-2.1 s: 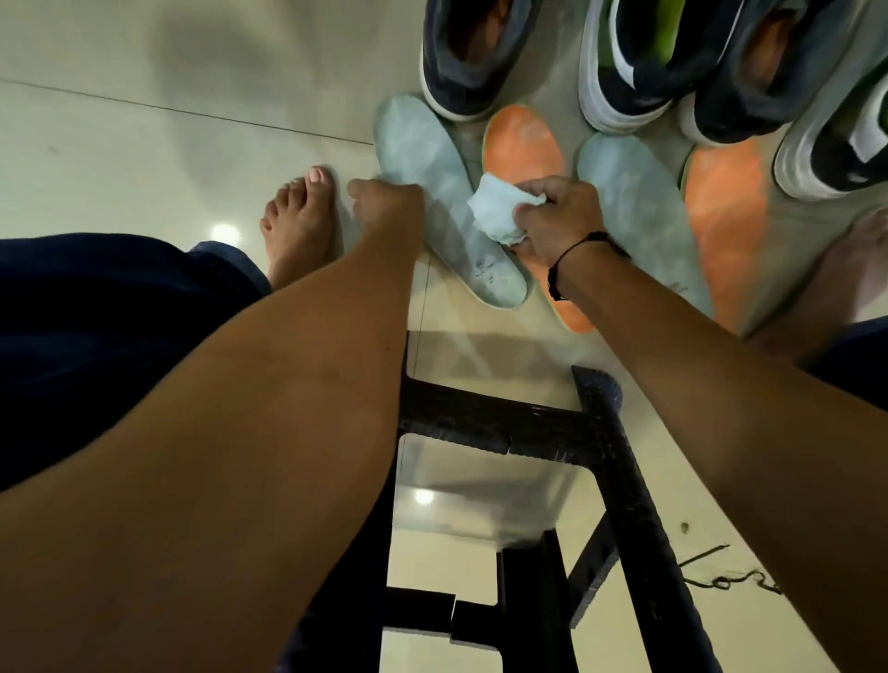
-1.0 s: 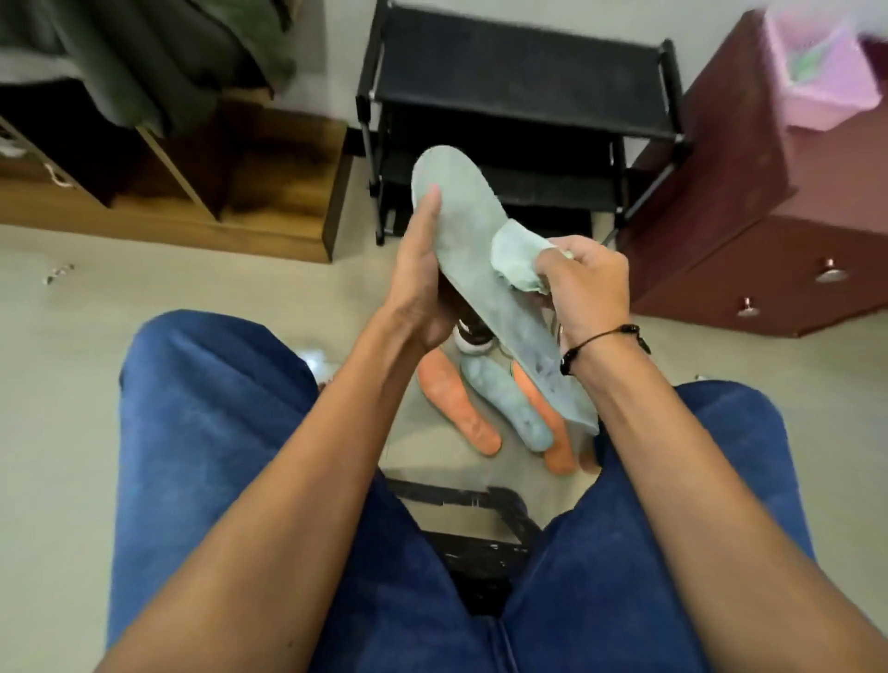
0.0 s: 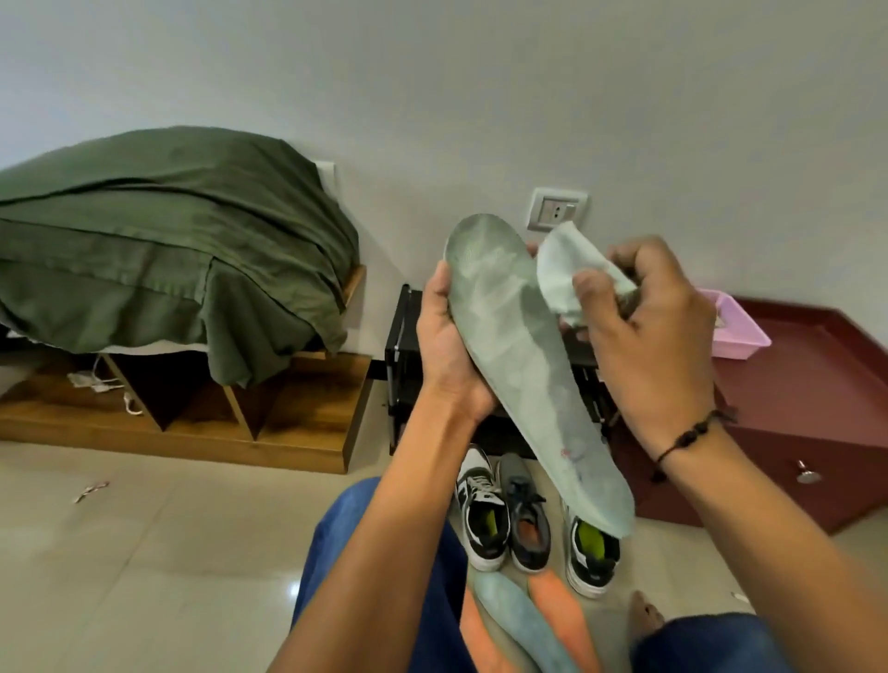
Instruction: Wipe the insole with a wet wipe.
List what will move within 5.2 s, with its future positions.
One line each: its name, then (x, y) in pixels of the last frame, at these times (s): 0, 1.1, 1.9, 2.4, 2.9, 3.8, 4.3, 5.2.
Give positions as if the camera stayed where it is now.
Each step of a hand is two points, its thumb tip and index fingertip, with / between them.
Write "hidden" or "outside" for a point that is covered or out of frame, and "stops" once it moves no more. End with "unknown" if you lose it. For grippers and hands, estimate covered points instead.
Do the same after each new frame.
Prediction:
pale green insole: (531, 368) (506, 434) (494, 432) (489, 432) (486, 434) (491, 428) (471, 429) (471, 438)
wet wipe: (572, 269) hidden (456, 349) (460, 368) (462, 373) (490, 316) (477, 339) (487, 350)
left hand: (454, 268)/(533, 264) (467, 336)/(507, 328) (459, 336)/(497, 330) (445, 336)/(490, 335) (442, 338)/(492, 335) (453, 341)/(500, 342) (430, 340)/(483, 340) (445, 351)/(484, 357)

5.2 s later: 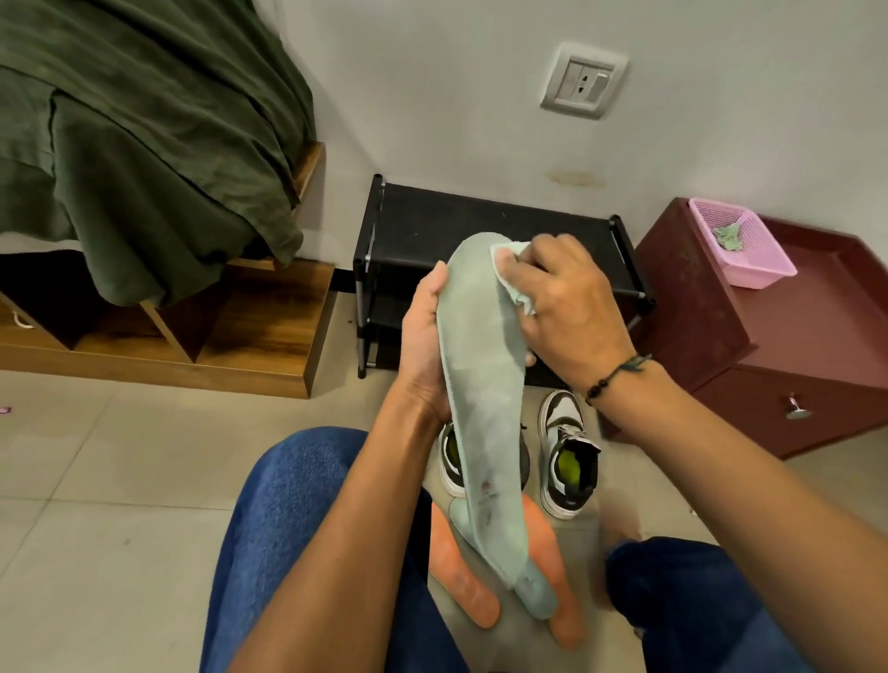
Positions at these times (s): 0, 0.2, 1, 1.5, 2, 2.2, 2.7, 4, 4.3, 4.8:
pale green insole: (487, 400) (475, 391) (483, 396) (460, 409) (472, 416) (468, 402) (468, 403) (474, 392) (488, 387) (497, 390)
wet wipe: (511, 273) (503, 339) (523, 321) (452, 377) (443, 327) (437, 402) (454, 381) (461, 377) (554, 309) (522, 308)
left hand: (452, 272)/(516, 288) (433, 260)/(506, 263) (432, 265)/(505, 268) (413, 262)/(491, 258) (444, 264)/(516, 264) (432, 261)/(475, 236) (426, 264)/(468, 234) (426, 267)/(488, 258) (434, 266)/(486, 252) (435, 279)/(497, 274)
right hand: (526, 283)/(510, 262) (500, 332)/(494, 328) (517, 309)/(491, 291) (433, 357)/(439, 392) (439, 328)/(428, 323) (423, 389)/(414, 395) (460, 367)/(446, 352) (475, 371)/(451, 350) (565, 304)/(538, 282) (552, 319)/(531, 305)

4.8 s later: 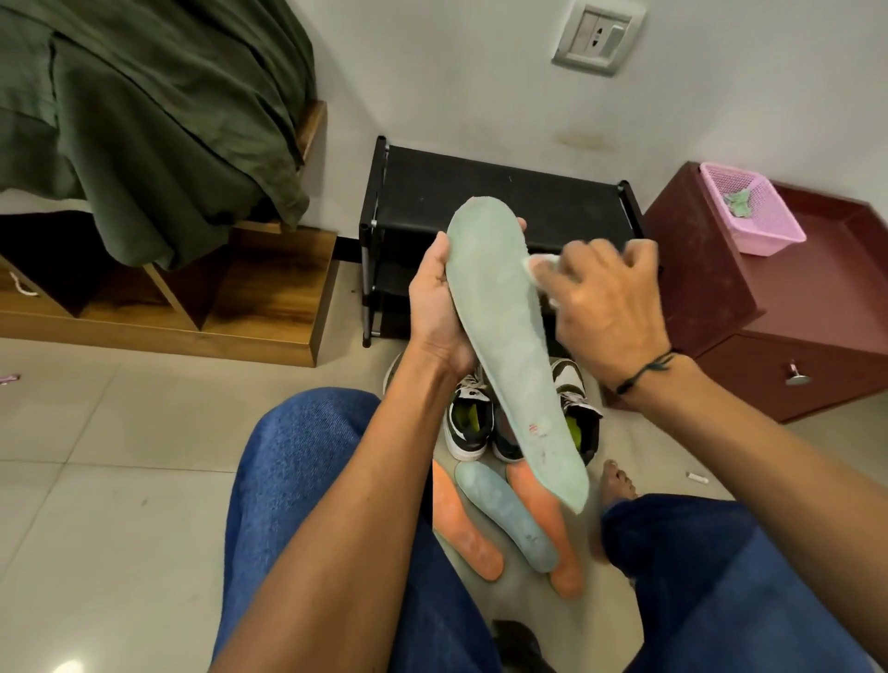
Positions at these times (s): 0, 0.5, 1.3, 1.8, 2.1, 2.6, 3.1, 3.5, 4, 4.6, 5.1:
pale green insole: (512, 350) (493, 366) (507, 364) (511, 372) (514, 371) (511, 371) (494, 392) (504, 374) (483, 386) (505, 388) (505, 372)
wet wipe: (538, 268) (483, 297) (510, 250) (508, 235) (473, 245) (517, 206) (459, 314) (529, 243) (470, 342) (506, 254) (549, 268)
left hand: (452, 237)/(514, 234) (444, 230)/(548, 253) (432, 234)/(528, 245) (433, 237)/(524, 246) (441, 235)/(526, 238) (435, 236)/(510, 234) (435, 242)/(496, 223) (431, 240)/(493, 224) (424, 242)/(488, 227) (444, 245)/(517, 260) (440, 234)/(528, 248)
right hand: (569, 278)/(548, 265) (488, 295)/(472, 274) (541, 253)/(520, 239) (535, 249)/(517, 234) (502, 250)/(477, 231) (532, 215)/(505, 178) (457, 300)/(427, 306) (524, 237)/(499, 220) (462, 331)/(437, 328) (521, 260)/(497, 231) (547, 263)/(517, 246)

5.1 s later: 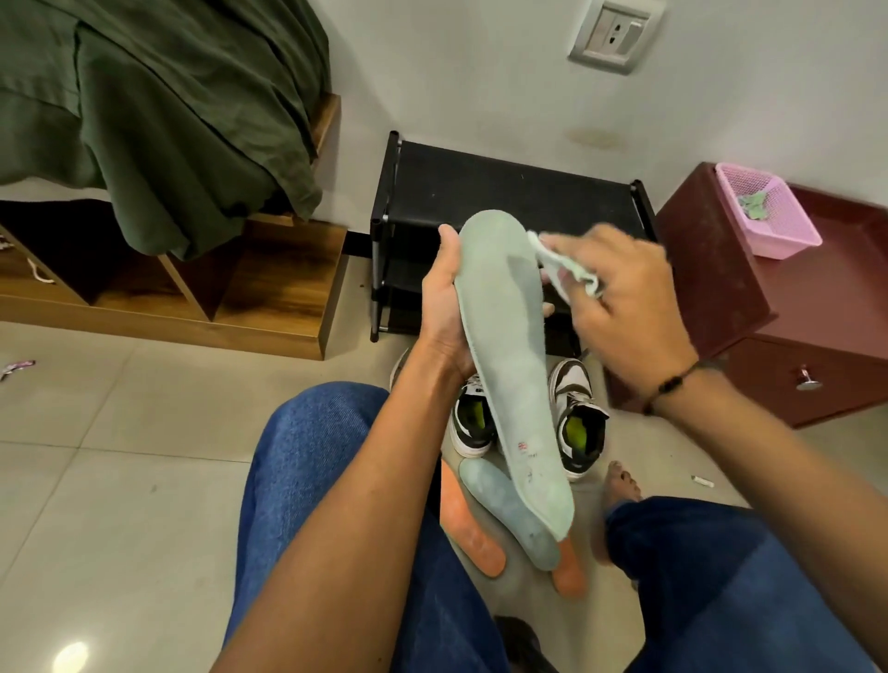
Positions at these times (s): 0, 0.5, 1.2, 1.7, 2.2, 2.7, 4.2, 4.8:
pale green insole: (513, 368) (495, 356) (515, 317) (505, 290) (518, 291) (513, 297) (508, 296) (508, 286)
wet wipe: (561, 265) (496, 320) (546, 276) (490, 274) (533, 263) (499, 366) (549, 272) (521, 341)
left hand: (452, 229)/(540, 245) (439, 227)/(502, 234) (481, 232)/(550, 259) (486, 240)/(536, 240) (487, 244)/(546, 250) (460, 252)/(536, 268) (480, 249)/(533, 256) (470, 246)/(527, 260)
right hand: (559, 260)/(529, 242) (504, 327)/(475, 308) (549, 280)/(534, 261) (509, 276)/(475, 249) (549, 264)/(524, 245) (502, 353)/(467, 343) (569, 268)/(534, 251) (540, 335)/(501, 330)

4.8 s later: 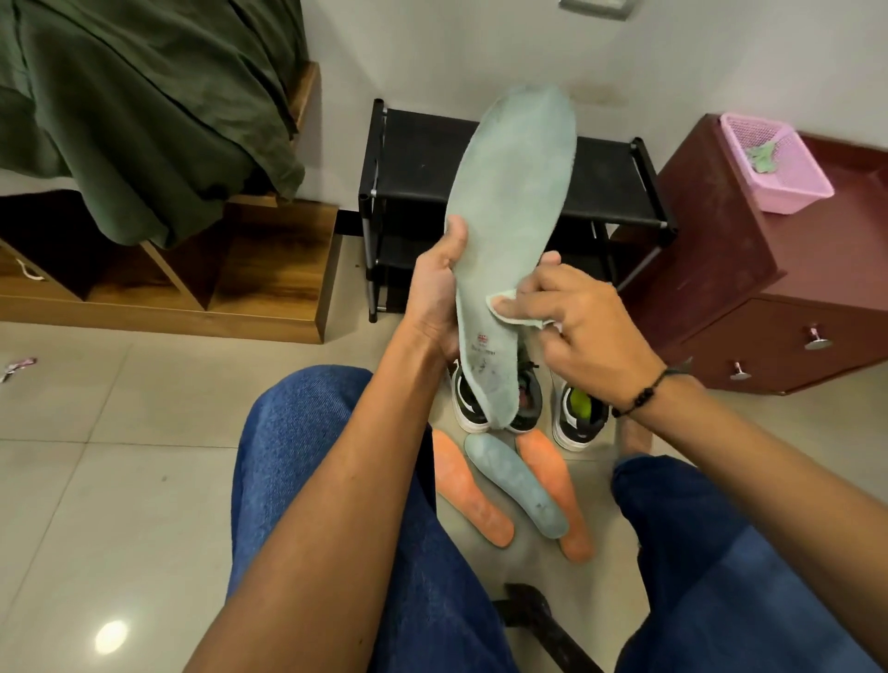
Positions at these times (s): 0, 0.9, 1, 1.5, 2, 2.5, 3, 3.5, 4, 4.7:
pale green insole: (499, 258) (481, 245) (473, 251) (459, 259) (463, 264) (472, 273) (473, 268) (455, 262) (452, 261) (439, 261)
wet wipe: (515, 315) (492, 207) (479, 222) (460, 284) (438, 268) (459, 227) (474, 239) (456, 338) (445, 286) (436, 297)
left hand: (458, 218)/(519, 229) (447, 219)/(497, 219) (443, 222)/(497, 221) (412, 212)/(496, 198) (415, 207)/(504, 208) (420, 205)/(501, 204) (419, 199)/(510, 193) (392, 201)/(494, 195) (394, 207)/(494, 200) (370, 209)/(467, 193)
right hand: (534, 308)/(494, 304) (517, 218)/(497, 215) (511, 231)/(495, 239) (476, 282)/(441, 274) (460, 269)/(448, 286) (473, 223)/(441, 223) (498, 235)/(465, 237) (479, 327)/(439, 331) (447, 277)/(427, 279) (437, 288)/(409, 292)

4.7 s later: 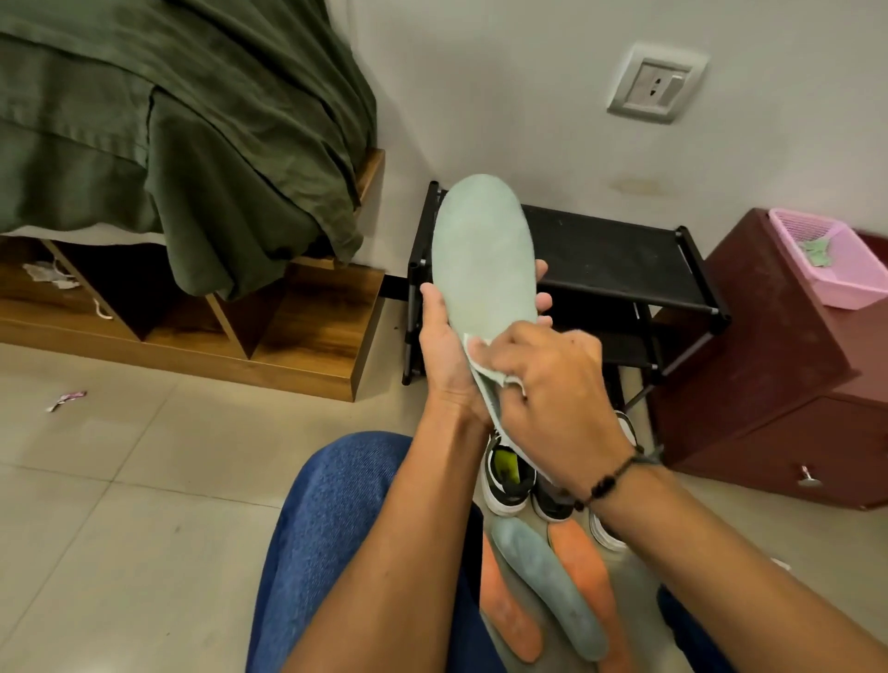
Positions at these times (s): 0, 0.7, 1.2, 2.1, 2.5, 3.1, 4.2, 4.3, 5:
pale green insole: (493, 333) (510, 333) (517, 324) (524, 257) (531, 227) (519, 253) (515, 229) (515, 245) (482, 229)
wet wipe: (490, 370) (513, 309) (547, 324) (546, 289) (487, 369) (490, 370) (490, 361) (493, 391) (489, 369)
left hand: (430, 278)/(525, 269) (469, 287)/(538, 285) (468, 281)/(546, 281) (476, 290)/(542, 285) (461, 291)/(541, 301) (460, 292)/(528, 290) (454, 297)/(532, 292) (450, 297)/(529, 305) (425, 285)/(477, 265)
right hand: (493, 361)/(462, 363) (537, 324)/(511, 307) (553, 325)/(527, 305) (546, 292)/(516, 275) (506, 360)/(481, 364) (507, 365)/(477, 370) (503, 356)/(470, 357) (492, 376)/(458, 381) (483, 369)/(460, 368)

